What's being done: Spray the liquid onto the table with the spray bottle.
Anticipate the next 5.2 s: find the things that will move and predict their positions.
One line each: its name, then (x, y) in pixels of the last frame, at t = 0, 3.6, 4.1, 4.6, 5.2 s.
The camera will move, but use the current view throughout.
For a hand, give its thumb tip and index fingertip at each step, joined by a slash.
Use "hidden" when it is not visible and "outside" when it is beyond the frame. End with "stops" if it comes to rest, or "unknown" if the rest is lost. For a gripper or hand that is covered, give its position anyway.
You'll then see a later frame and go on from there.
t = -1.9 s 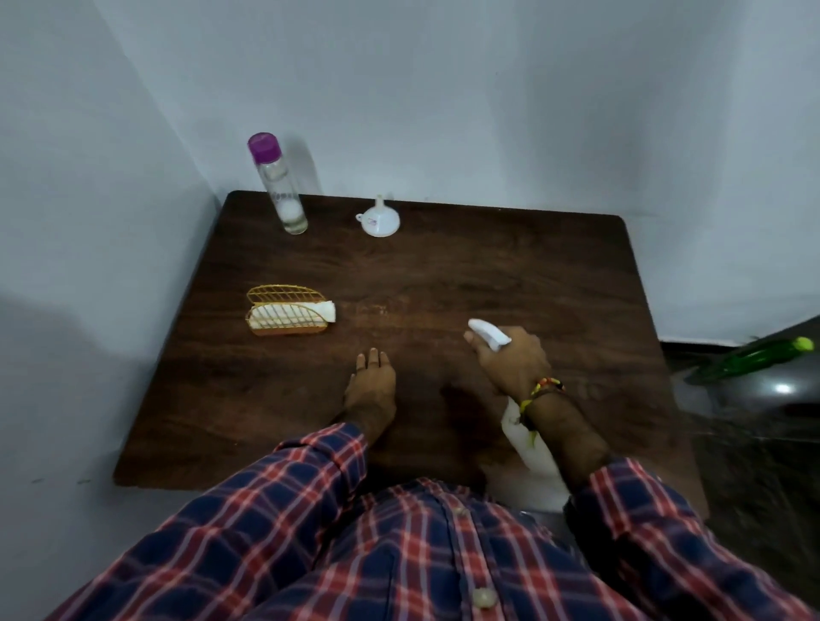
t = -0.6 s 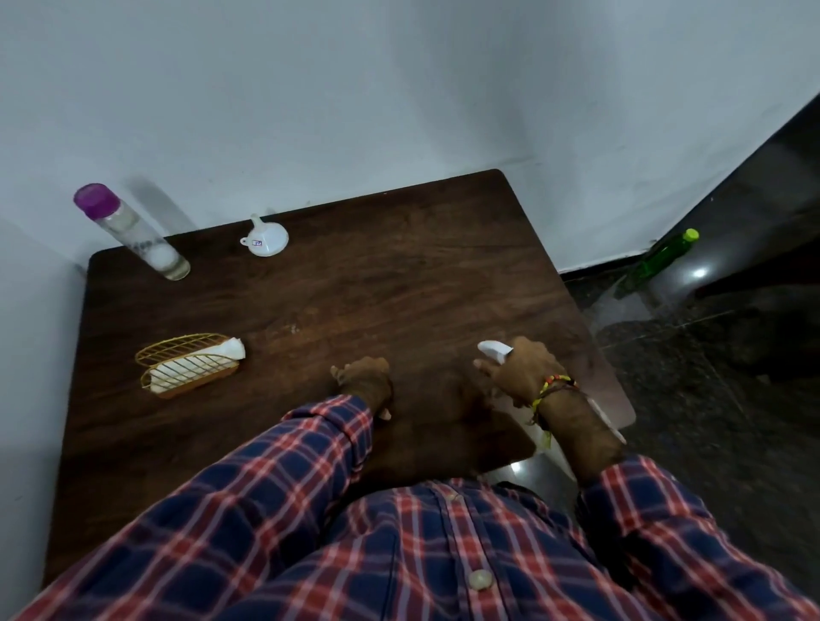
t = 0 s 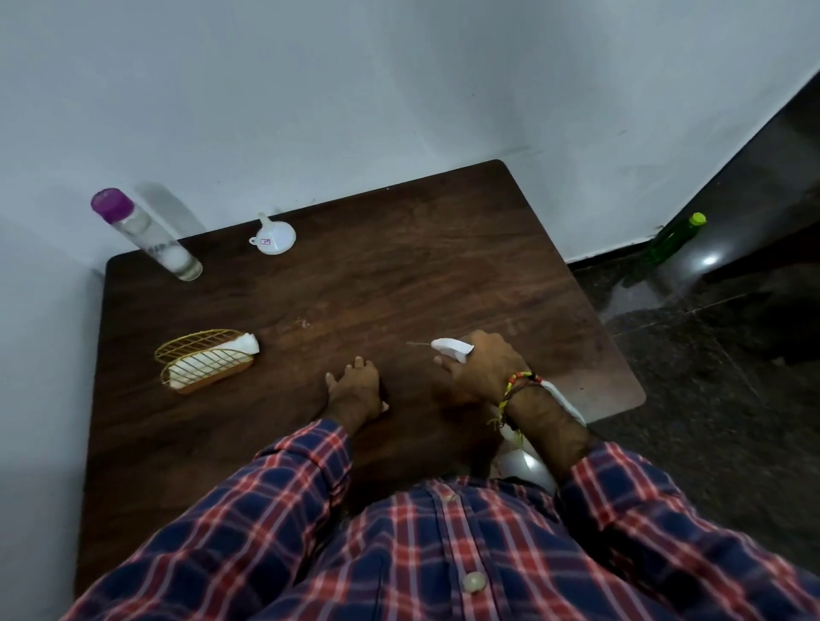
white plastic spray bottle: (519, 403) hidden hidden (408, 184) (408, 184)

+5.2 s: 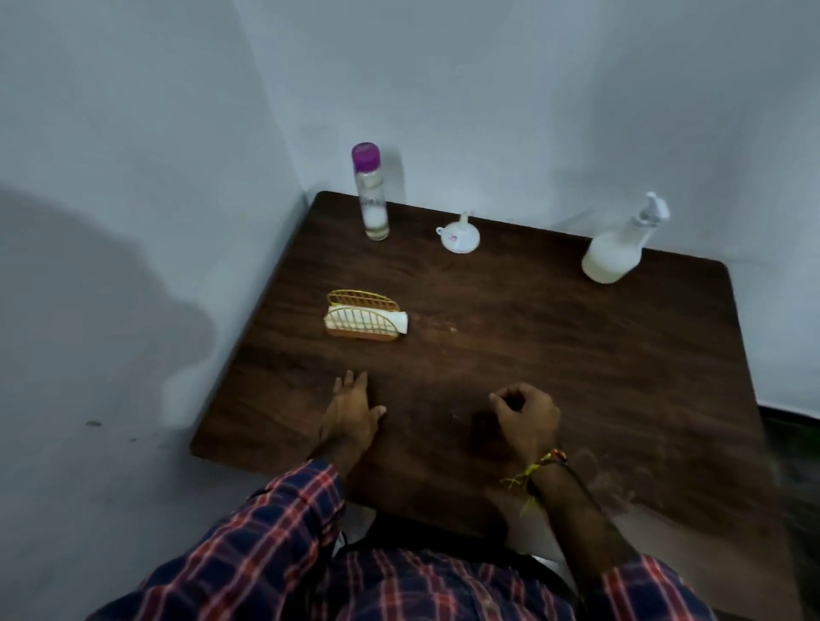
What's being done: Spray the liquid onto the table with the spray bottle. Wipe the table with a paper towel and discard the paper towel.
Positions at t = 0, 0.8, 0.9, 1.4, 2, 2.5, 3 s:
folded white paper towel: hidden (368, 315) (367, 316) (353, 308) (354, 279) (465, 303) (533, 334)
left hand: (383, 404)/(360, 368) (402, 422)/(346, 356) (401, 422)/(346, 357) (400, 422)/(345, 357) (399, 422)/(342, 355) (419, 395)/(385, 344) (419, 393)/(395, 355)
right hand: (494, 396)/(495, 399) (397, 309)/(405, 309) (394, 310)/(401, 310) (375, 298)/(375, 297) (375, 251)/(363, 244) (481, 284)/(479, 270) (545, 312)/(545, 303)

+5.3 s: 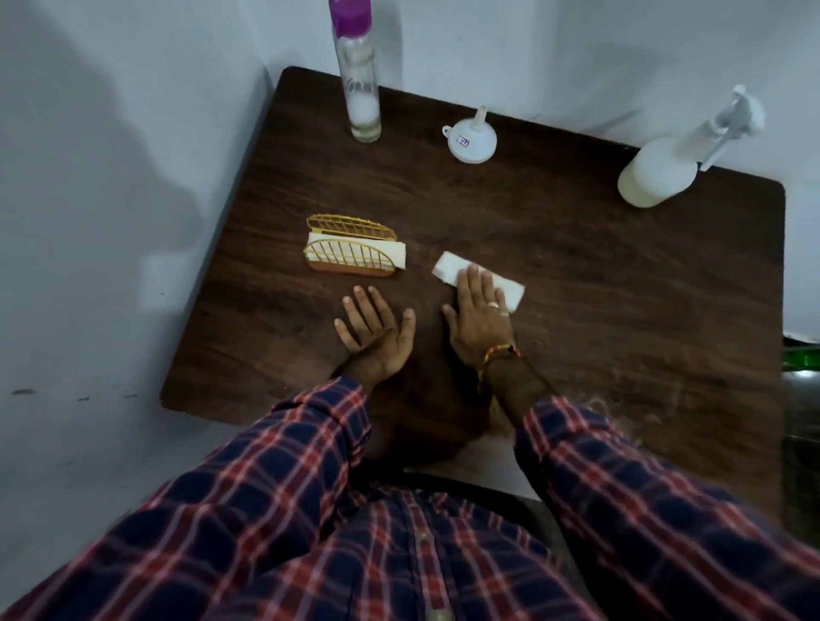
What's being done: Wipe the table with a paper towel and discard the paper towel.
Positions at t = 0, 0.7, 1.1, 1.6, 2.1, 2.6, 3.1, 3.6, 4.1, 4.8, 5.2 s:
folded white paper towel: (478, 280) (432, 381) (436, 410) (453, 414) (504, 364) (527, 290) (546, 253) (537, 284) (523, 338) (533, 426) (545, 397)
left hand: (400, 304)/(381, 313) (393, 337)/(377, 304) (394, 371)/(384, 332) (394, 373)/(382, 337) (418, 352)/(407, 313) (460, 405)/(407, 306) (464, 390)/(405, 307) (463, 380)/(408, 306) (446, 345)/(408, 307) (474, 389)/(454, 342) (493, 354)/(475, 315)
right hand: (449, 310)/(465, 276) (411, 420)/(422, 388) (407, 452)/(422, 416) (427, 461)/(438, 418) (468, 394)/(485, 360) (492, 313)/(509, 284) (504, 276)/(528, 250) (492, 311)/(515, 280) (481, 367)/(498, 337) (498, 466)/(511, 436) (510, 431)/(522, 397)

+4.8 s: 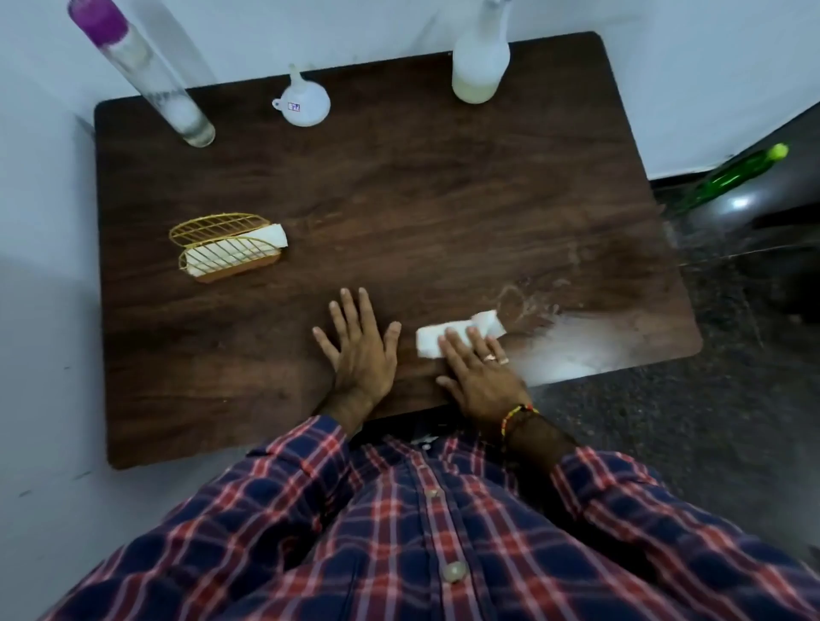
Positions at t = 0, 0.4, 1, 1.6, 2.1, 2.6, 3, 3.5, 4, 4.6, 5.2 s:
folded white paper towel: (460, 334) (459, 304) (466, 215) (427, 177) (465, 222) (505, 270) (491, 323) (547, 303) (523, 193) (506, 197) (556, 265)
left hand: (392, 324)/(358, 292) (395, 285)/(368, 259) (406, 275)/(366, 237) (410, 275)/(365, 239) (404, 277)/(361, 239) (409, 270)/(367, 235) (441, 305)/(426, 270) (454, 307)/(439, 271) (461, 279)/(440, 251) (481, 266)/(458, 241) (485, 299)/(468, 267)
right hand: (440, 380)/(449, 352) (437, 345)/(444, 314) (441, 247)/(445, 218) (406, 214)/(407, 184) unknown

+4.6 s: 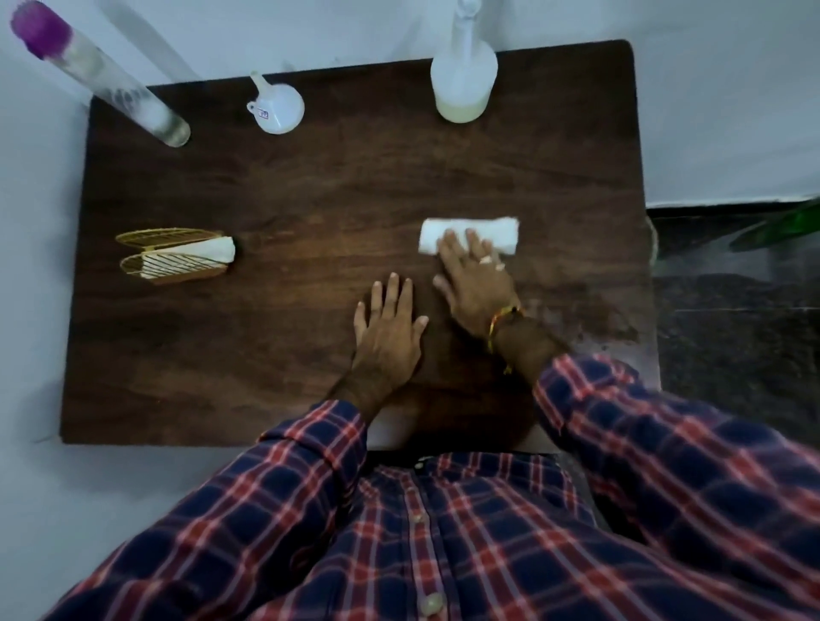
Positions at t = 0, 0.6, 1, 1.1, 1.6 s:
folded white paper towel: (469, 236) (509, 323) (473, 395) (471, 400) (470, 383)
left hand: (420, 313)/(405, 279) (416, 350)/(408, 310) (412, 389)/(415, 346) (405, 393)/(408, 350) (373, 393)/(379, 346)
right hand: (439, 279)/(447, 246) (473, 360)/(481, 331) (436, 434)/(447, 397) (461, 422)/(472, 395) (484, 383)/(508, 383)

